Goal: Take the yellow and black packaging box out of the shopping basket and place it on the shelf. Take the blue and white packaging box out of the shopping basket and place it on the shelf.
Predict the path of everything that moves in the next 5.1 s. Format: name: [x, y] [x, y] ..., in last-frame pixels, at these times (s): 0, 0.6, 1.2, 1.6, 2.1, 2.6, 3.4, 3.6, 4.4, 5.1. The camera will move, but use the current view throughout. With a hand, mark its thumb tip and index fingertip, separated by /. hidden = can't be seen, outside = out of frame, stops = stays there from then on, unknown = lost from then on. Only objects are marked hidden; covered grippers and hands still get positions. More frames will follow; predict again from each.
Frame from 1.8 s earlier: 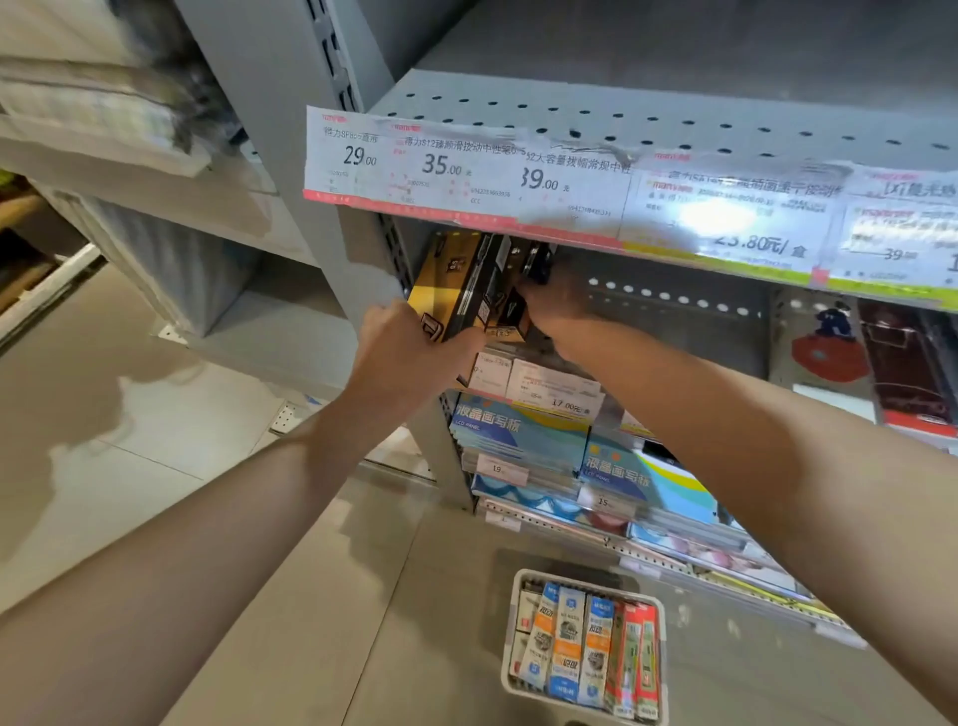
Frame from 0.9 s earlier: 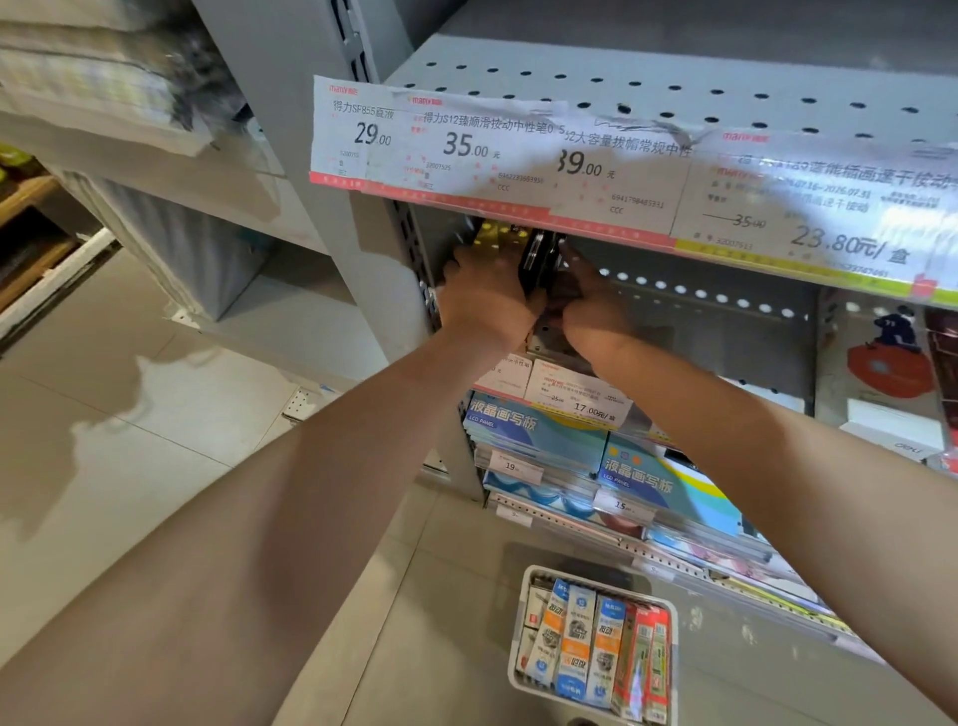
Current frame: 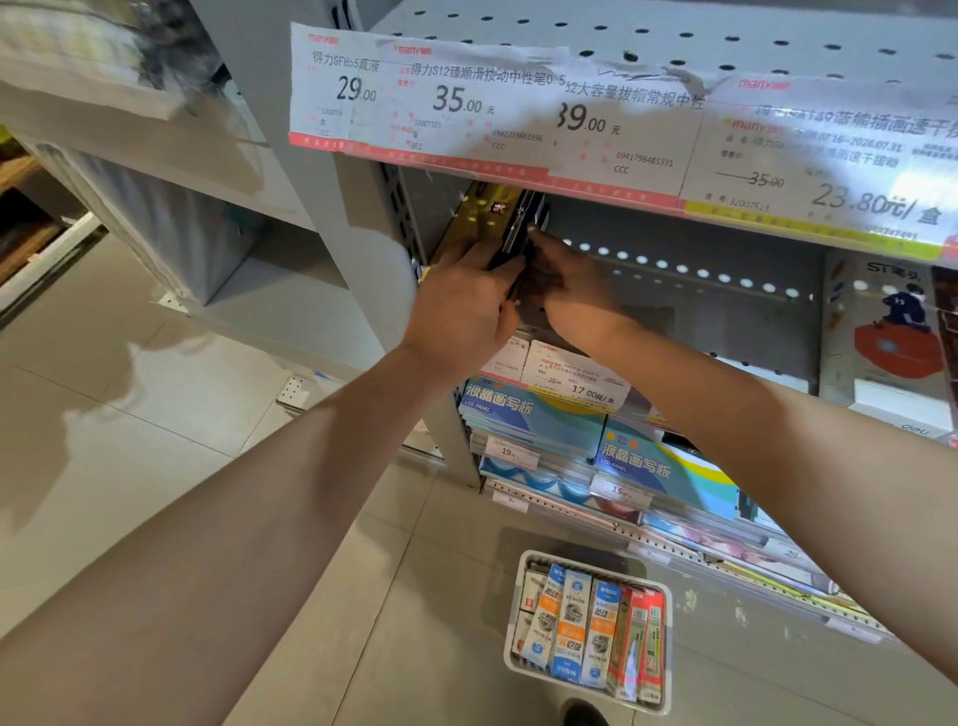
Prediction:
yellow and black pen box: [530, 240] [462, 304] stops
blue and white pen boxes: [600, 633] [600, 633] [600, 633] [600, 633] [600, 633] [592, 625] [584, 625] [578, 623] [571, 620] [591, 611]
left hand: [501, 299]/[513, 272] [516, 321]/[510, 282] [528, 550]/[513, 530] [541, 594]/[531, 578] [560, 630]/[550, 607] [579, 629]/[569, 616] [551, 615]/[540, 598] [556, 617]/[543, 597] [557, 612]/[556, 599] [556, 600]/[545, 576]
right hand: [536, 291]/[528, 231] [537, 285]/[535, 228] [636, 589]/[635, 567] [623, 641]/[626, 631] [589, 644]/[597, 629] [580, 634]/[602, 628] [567, 626]/[583, 632] [557, 620]/[581, 627] [562, 612]/[562, 614] [587, 603]/[586, 593]

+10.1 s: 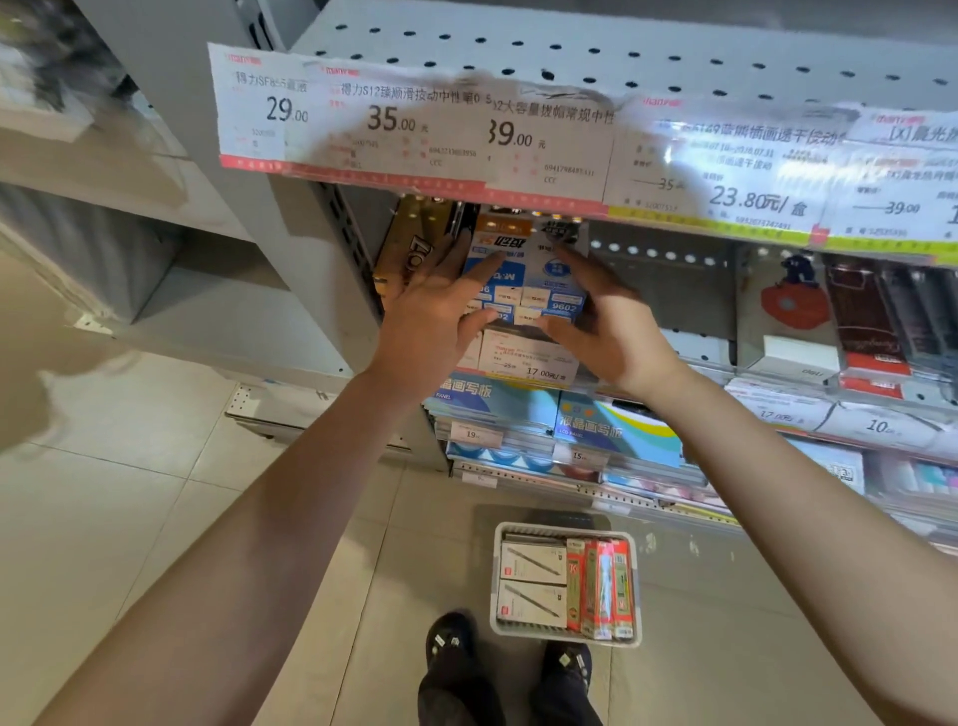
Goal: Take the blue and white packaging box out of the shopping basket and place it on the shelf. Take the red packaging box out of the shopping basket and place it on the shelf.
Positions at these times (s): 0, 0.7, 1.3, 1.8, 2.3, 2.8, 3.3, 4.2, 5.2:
red and gold pen box: [599, 588] [599, 588] [599, 588] [599, 588] [599, 588] [599, 588] [599, 588] [597, 583] [570, 579]
left hand: [493, 310]/[492, 257] [484, 297]/[488, 248] [515, 303]/[511, 227] [508, 302]/[515, 243] [514, 336]/[500, 283] [544, 505]/[528, 468] [583, 568]/[573, 547] [608, 599]/[588, 587] [578, 590]/[566, 582]
right hand: [536, 319]/[548, 240] [545, 317]/[553, 240] [548, 272]/[557, 237] [541, 278]/[557, 238] [572, 307]/[590, 261] [645, 504]/[658, 480] [653, 595]/[663, 577] [616, 602]/[617, 584] [597, 602]/[618, 584]

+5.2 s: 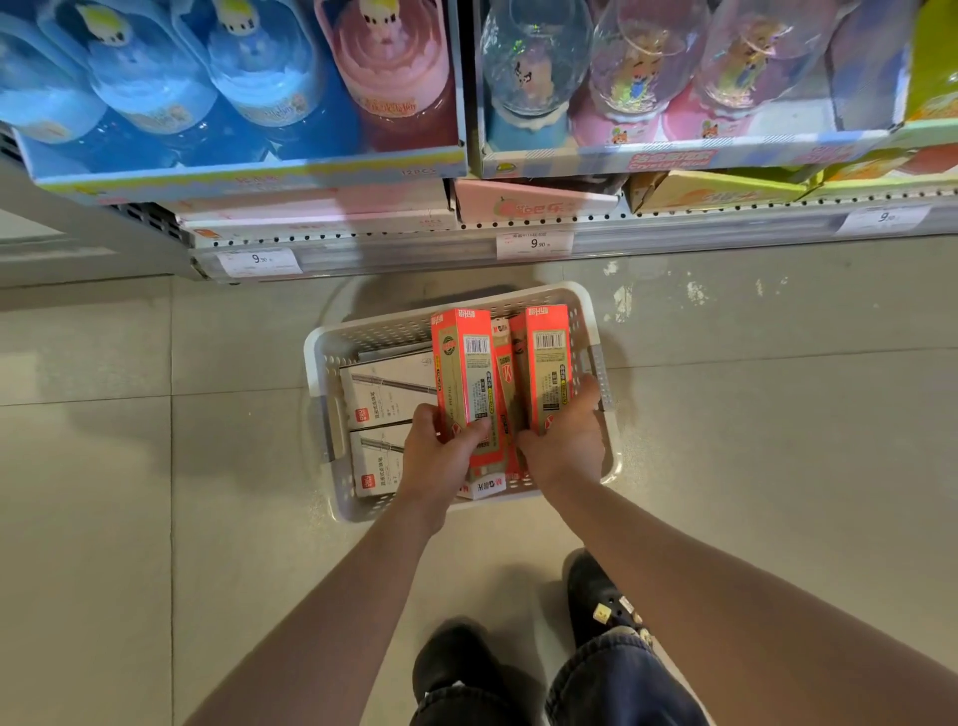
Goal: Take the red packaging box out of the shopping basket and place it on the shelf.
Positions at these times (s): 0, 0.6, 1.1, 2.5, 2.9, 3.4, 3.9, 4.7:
red and gold pen box: [470, 397] [358, 404] hidden hidden hidden hidden hidden hidden
red and gold pen box: [545, 382] [609, 350] hidden hidden hidden hidden hidden hidden
left hand: [485, 414]/[462, 406] [426, 472]/[394, 413] unknown
right hand: [530, 423]/[567, 381] [525, 473]/[556, 382] unknown

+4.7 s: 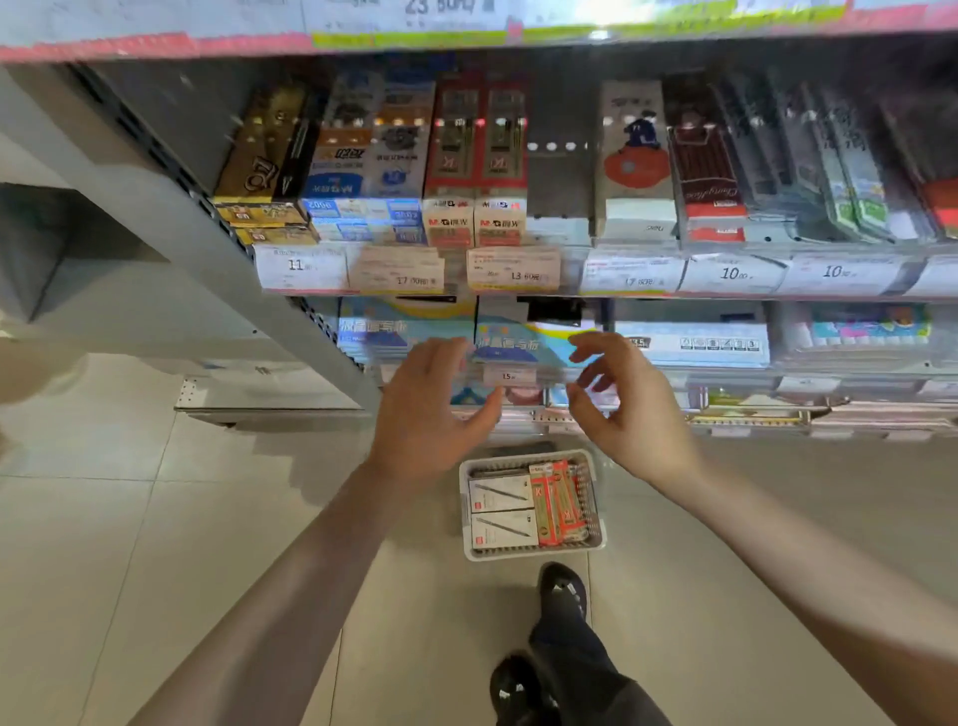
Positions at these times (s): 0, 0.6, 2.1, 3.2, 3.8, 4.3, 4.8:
red and gold pen box: [545, 506] [545, 506] [542, 487] [463, 424] [444, 219] [441, 199] [439, 182]
red and gold pen box: [569, 501] [569, 501] [578, 492] [621, 406] [580, 184] [566, 185] [556, 186]
left hand: [498, 389]/[474, 350] [538, 500]/[520, 481] [548, 484]/[543, 467] [494, 315]/[492, 338] [451, 114]/[439, 149] unknown
right hand: [568, 383]/[566, 340] [582, 503]/[589, 481] [572, 505]/[579, 494] [577, 433]/[571, 387] [543, 157]/[553, 183] unknown

